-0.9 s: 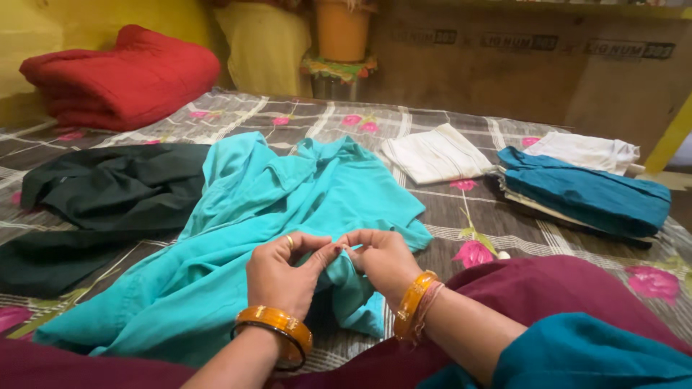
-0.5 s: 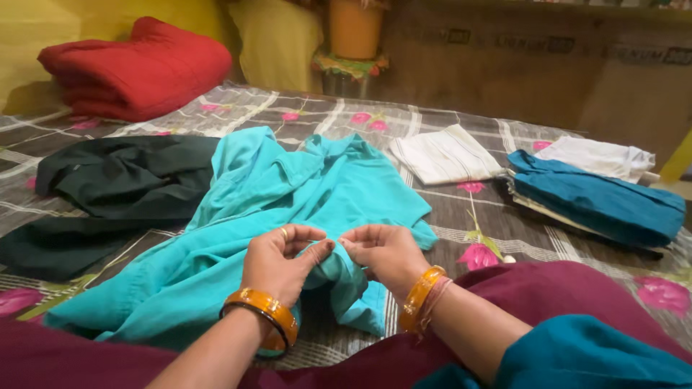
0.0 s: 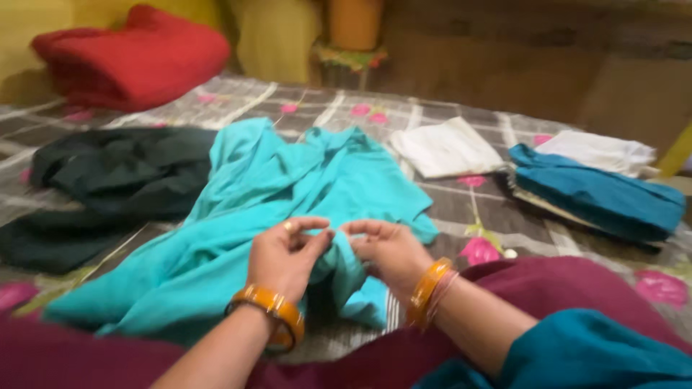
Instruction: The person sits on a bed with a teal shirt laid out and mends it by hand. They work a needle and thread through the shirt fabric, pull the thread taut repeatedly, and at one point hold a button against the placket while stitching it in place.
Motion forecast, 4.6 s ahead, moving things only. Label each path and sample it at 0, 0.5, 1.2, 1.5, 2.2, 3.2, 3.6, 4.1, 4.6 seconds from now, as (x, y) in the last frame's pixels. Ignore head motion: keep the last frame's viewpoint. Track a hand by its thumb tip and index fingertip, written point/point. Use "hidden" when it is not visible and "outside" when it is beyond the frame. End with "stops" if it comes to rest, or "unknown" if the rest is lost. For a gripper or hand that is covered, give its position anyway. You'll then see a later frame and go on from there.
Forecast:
turquoise shirt: (276, 224) (296, 201) (302, 208) (299, 200) (301, 204) (292, 215) (293, 216) (294, 217) (288, 217)
left hand: (331, 236)/(332, 235) (324, 253)/(319, 255) (330, 256)/(330, 256) (331, 254)/(327, 249) (335, 243)/(339, 244) (334, 247)/(336, 247) (333, 244)/(335, 244) (342, 248)/(344, 247) (343, 246)/(342, 246)
right hand: (351, 244)/(343, 237) (345, 265)/(332, 256) (355, 255)/(349, 259) (356, 247)/(349, 252) (362, 243)/(357, 239) (361, 245)/(351, 240) (353, 243)/(347, 239) (360, 249)/(356, 247) (361, 249)/(354, 248)

